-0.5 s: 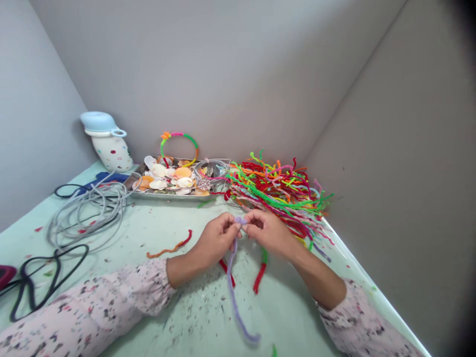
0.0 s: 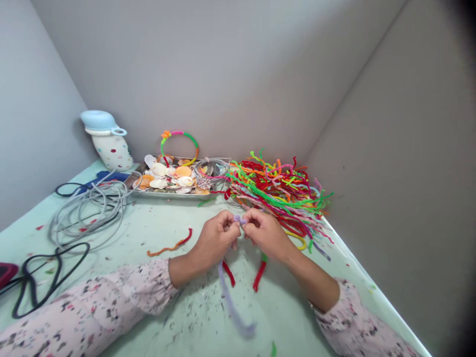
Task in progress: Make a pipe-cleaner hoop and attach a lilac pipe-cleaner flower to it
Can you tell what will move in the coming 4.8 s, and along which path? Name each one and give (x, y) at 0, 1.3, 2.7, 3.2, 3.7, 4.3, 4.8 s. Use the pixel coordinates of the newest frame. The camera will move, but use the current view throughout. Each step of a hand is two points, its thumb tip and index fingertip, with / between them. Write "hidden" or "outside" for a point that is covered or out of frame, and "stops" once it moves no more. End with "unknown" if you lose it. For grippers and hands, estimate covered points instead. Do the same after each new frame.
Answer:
lilac pipe cleaner: (222, 274) (214, 273) (226, 268) (222, 266) (220, 261) (218, 268) (220, 257)
left hand: (240, 224)/(237, 229) (243, 224)/(241, 231) (245, 226)/(243, 231) (242, 225)/(239, 229) (244, 224)/(244, 229) (247, 230)/(245, 236) (245, 222)/(244, 228)
right hand: (245, 227)/(244, 228) (246, 222)/(246, 227) (245, 217)/(244, 224) (244, 222)/(242, 225) (244, 218)/(243, 221) (243, 221)/(243, 227) (244, 214)/(242, 216)

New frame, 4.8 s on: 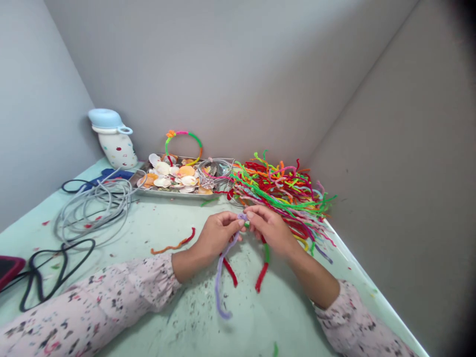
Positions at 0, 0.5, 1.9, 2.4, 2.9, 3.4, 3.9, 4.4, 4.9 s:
lilac pipe cleaner: (222, 257) (228, 260) (244, 252) (237, 248) (237, 224) (236, 230) (238, 216) stops
red and green pipe-cleaner hoop: (267, 255) (268, 256) (266, 265) (267, 264) (267, 265) (268, 265) stops
left hand: (248, 222)/(247, 228) (245, 222)/(243, 229) (239, 219)/(234, 226) (238, 218)/(236, 224) (241, 222)/(242, 225) (242, 220)/(242, 225) (243, 218)/(240, 221) (243, 219)/(240, 222) (244, 221)/(241, 226)
right hand: (247, 214)/(244, 216) (246, 216)/(245, 218) (239, 228)/(241, 235) (244, 220)/(243, 224) (246, 216)/(248, 217) (245, 215)/(245, 216) (247, 219)/(243, 212) (248, 221)/(242, 218) (250, 221)/(243, 220)

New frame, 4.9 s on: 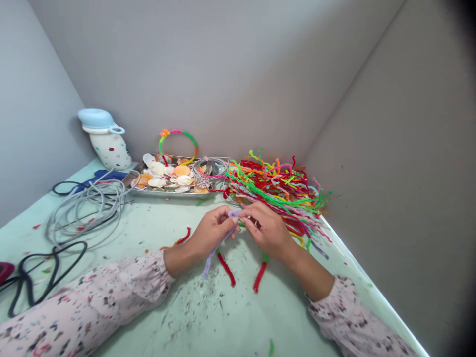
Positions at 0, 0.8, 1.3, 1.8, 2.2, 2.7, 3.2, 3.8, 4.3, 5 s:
lilac pipe cleaner: (234, 215) (238, 225) (227, 233) (230, 235) (238, 225) (228, 235) (239, 227) (233, 238) (239, 226) (237, 231)
left hand: (240, 219)/(237, 224) (235, 229)/(234, 231) (237, 221)/(237, 226) (242, 226)/(239, 230) (238, 229)/(234, 232) (237, 220)/(238, 226) (241, 231)/(235, 235) (242, 224)/(238, 230) (240, 229)/(241, 230) (239, 234)/(240, 236)
right hand: (245, 219)/(238, 218) (245, 226)/(247, 234) (251, 224)/(240, 214) (248, 226)/(243, 226) (244, 227)/(246, 233) (247, 225)/(239, 220) (243, 225)/(249, 236) (243, 223)/(242, 225) (248, 228)/(246, 233) (244, 233)/(246, 237)

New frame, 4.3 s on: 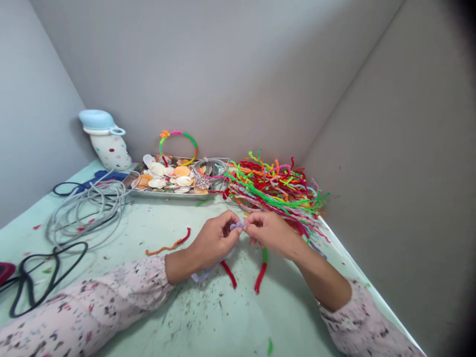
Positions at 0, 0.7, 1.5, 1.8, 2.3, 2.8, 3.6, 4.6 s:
lilac pipe cleaner: (238, 227) (236, 231) (233, 228) (234, 219) (235, 221) (233, 214) (234, 224) (230, 223)
red and green pipe-cleaner hoop: (266, 256) (265, 260) (264, 259) (264, 256) (264, 256) (264, 258) (263, 266) (265, 271)
left hand: (239, 230)/(241, 231) (238, 235)/(239, 237) (237, 228)/(237, 232) (240, 223)/(239, 222) (240, 223)/(237, 229) (236, 216)/(236, 221) (233, 211)/(232, 217) (230, 207)/(226, 212)
right hand: (247, 229)/(245, 234) (243, 234)/(246, 238) (242, 230)/(242, 232) (243, 223)/(243, 225) (240, 215)/(241, 220) (241, 213)/(239, 214) (231, 225)/(233, 231) (232, 225)/(226, 231)

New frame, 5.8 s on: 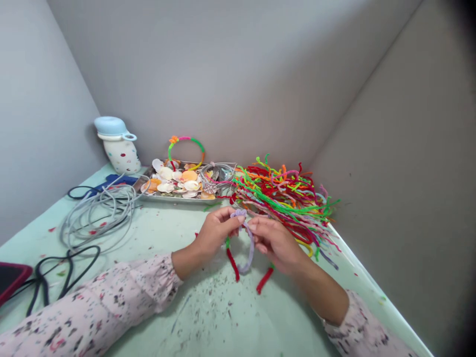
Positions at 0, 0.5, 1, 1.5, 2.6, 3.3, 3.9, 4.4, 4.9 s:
lilac pipe cleaner: (248, 230) (242, 222) (246, 238) (241, 237) (242, 234) (246, 229) (243, 227) (246, 233) (243, 226)
left hand: (244, 218)/(240, 224) (245, 220)/(238, 226) (244, 222)/(238, 228) (248, 228)/(244, 230) (248, 230)/(246, 233) (250, 233)/(248, 230) (247, 231)/(244, 235) (244, 237)/(243, 240) (246, 229)/(245, 232)
right hand: (249, 227)/(249, 234) (253, 240)/(237, 239) (253, 240)/(239, 236) (252, 237)/(249, 239) (253, 237)/(255, 238) (255, 231)/(257, 233) (252, 225)/(251, 231) (248, 227)/(255, 241) (257, 232)/(248, 224)

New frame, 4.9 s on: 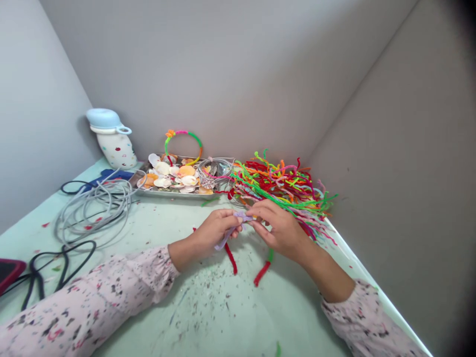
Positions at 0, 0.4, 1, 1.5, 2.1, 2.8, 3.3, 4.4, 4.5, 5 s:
lilac pipe cleaner: (240, 218) (241, 220) (245, 232) (243, 222) (242, 226) (244, 223) (246, 223) (240, 224) stops
left hand: (244, 221)/(243, 224) (248, 223)/(242, 225) (242, 237)/(241, 237) (248, 225)/(244, 228) (245, 233)/(240, 233) (248, 229)/(245, 233) (250, 224)/(249, 224) (243, 218)/(240, 223) (244, 219)/(240, 222) (245, 223)/(242, 223)
right hand: (255, 224)/(246, 216) (256, 224)/(245, 220) (251, 229)/(254, 237) (257, 227)/(248, 222) (255, 229)/(255, 236) (252, 222)/(252, 229) (253, 221)/(253, 227) (240, 226)/(241, 228) (241, 227)/(241, 228) (246, 219)/(245, 221)

